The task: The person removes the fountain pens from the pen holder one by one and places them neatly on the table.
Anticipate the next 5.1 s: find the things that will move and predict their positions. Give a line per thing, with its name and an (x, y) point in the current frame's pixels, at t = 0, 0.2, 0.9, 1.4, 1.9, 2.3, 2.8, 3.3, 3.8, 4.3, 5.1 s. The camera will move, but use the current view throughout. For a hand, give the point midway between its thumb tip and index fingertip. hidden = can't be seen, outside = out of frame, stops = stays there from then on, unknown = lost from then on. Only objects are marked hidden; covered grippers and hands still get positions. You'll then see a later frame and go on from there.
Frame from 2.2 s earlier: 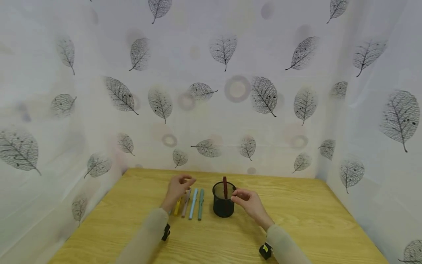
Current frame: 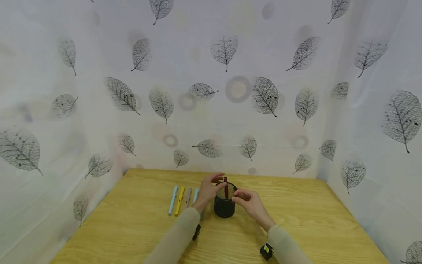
dark red fountain pen: (226, 189) (226, 189) (225, 189) (225, 190) (226, 191) (225, 191) (224, 190) (223, 189) (220, 187) (219, 183) (200, 177)
left hand: (226, 179) (226, 179) (225, 180) (225, 180) (227, 182) (227, 183) (227, 183) (227, 179) (224, 174) (220, 170) (196, 163)

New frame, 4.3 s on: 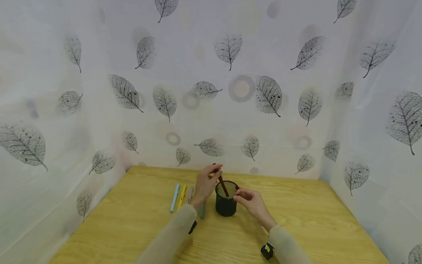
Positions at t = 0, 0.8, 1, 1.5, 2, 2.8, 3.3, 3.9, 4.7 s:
dark red fountain pen: (222, 182) (203, 176) (199, 177) (191, 180) (184, 183) (176, 184) (174, 187) (169, 192) (167, 195)
left hand: (222, 169) (199, 162) (194, 162) (188, 166) (184, 169) (176, 170) (174, 173) (172, 179) (171, 186)

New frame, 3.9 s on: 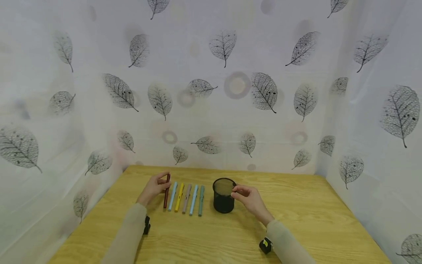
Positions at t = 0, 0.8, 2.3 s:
left hand: (169, 178) (169, 185) (169, 187)

